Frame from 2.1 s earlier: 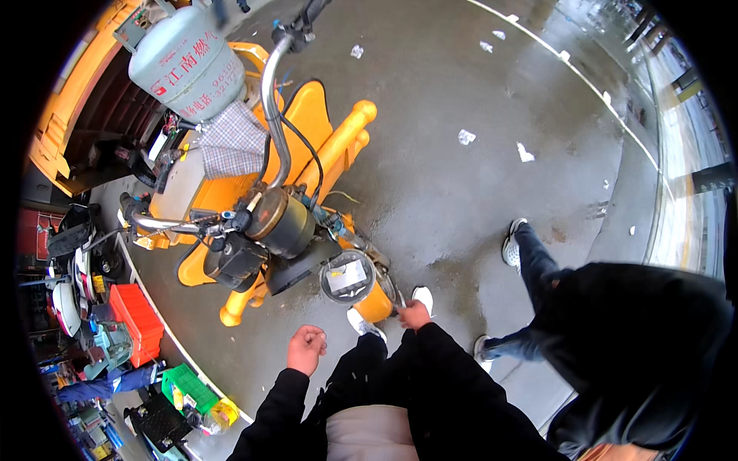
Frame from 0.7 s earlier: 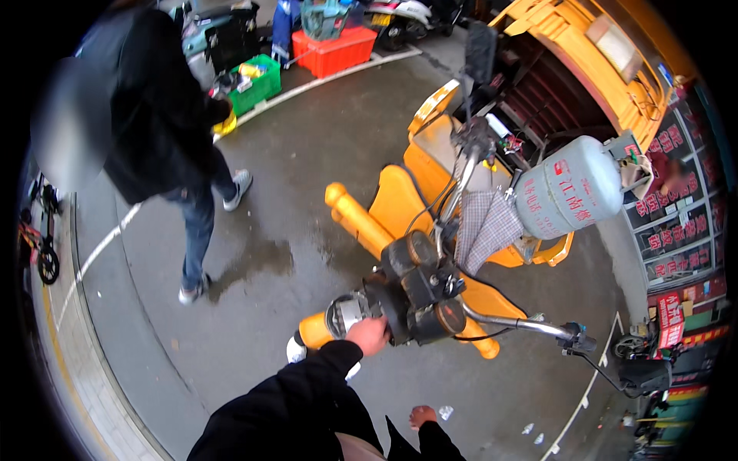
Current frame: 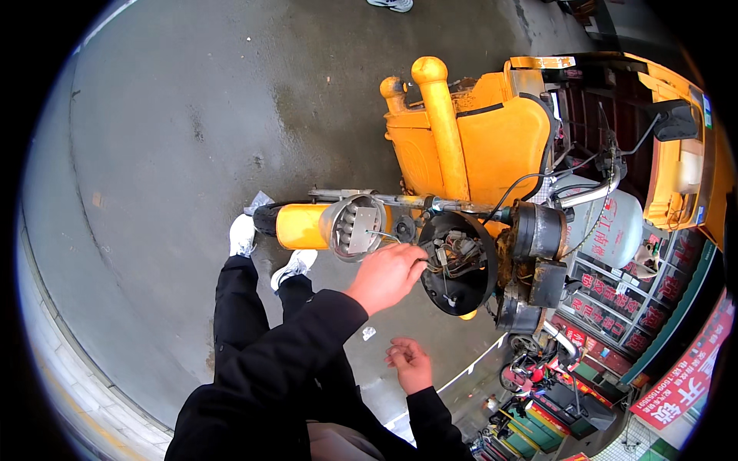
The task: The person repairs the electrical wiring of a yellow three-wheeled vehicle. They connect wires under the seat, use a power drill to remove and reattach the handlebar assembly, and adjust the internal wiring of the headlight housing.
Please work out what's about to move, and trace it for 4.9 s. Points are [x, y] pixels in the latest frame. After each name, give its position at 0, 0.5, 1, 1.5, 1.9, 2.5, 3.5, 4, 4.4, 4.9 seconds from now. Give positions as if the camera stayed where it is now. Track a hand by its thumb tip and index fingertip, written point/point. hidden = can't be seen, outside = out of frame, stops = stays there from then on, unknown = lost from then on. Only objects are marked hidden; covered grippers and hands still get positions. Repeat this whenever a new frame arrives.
bundle of headlight wires with connectors: [458, 254] [476, 251] [478, 253] [470, 253] [473, 255] [457, 241] [466, 255] [473, 254] [467, 251] [466, 254]
left hand: [426, 266]/[423, 260] [466, 254]/[460, 249] [467, 263]/[473, 257] [457, 267]/[462, 264] [460, 273]/[461, 259] [468, 268]/[465, 262] [460, 244]/[455, 240] [459, 257]/[465, 246] [452, 240]/[454, 228] [452, 249]/[452, 240]
right hand: [394, 351]/[393, 343] [402, 364]/[399, 359] [414, 361]/[410, 357] [406, 369]/[403, 365] [402, 370]/[398, 366] [396, 366]/[393, 361] [393, 362]/[389, 356] stops

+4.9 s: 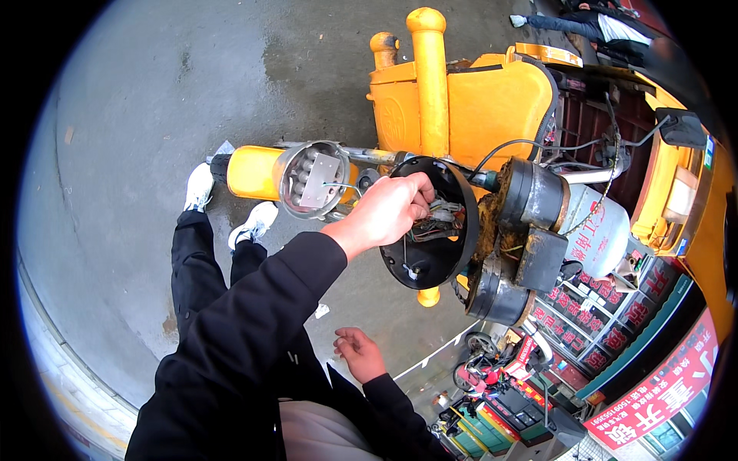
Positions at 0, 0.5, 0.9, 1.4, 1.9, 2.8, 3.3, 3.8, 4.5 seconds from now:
left hand: [421, 209]/[423, 200] [414, 206]/[421, 189] [422, 210]/[427, 194] [422, 208]/[432, 191] [419, 218]/[431, 210] [420, 213]/[429, 201] [425, 195]/[427, 173] [430, 190]/[426, 167] [430, 170]/[427, 159]
right hand: [340, 342]/[337, 334] [393, 227]/[412, 215] [420, 216]/[423, 215] [426, 222]/[426, 220] [427, 232]/[420, 229] [337, 271]/[368, 248] [327, 364]/[331, 357] [312, 386]/[315, 380] [272, 374]/[273, 370]

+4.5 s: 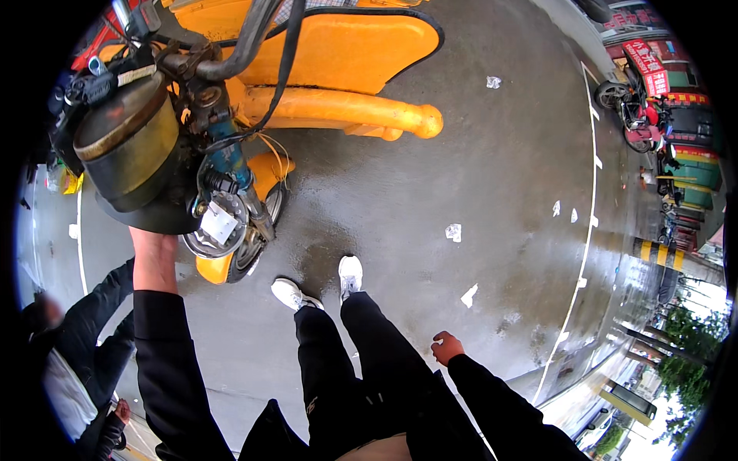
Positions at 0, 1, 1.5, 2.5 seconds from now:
left hand: [144, 166]/[155, 152] [154, 183]/[172, 170] [342, 95]/[330, 108] [447, 22]/[440, 23]
right hand: [434, 343]/[435, 338] [458, 310]/[457, 315] [486, 238]/[482, 241] [540, 105]/[539, 112]

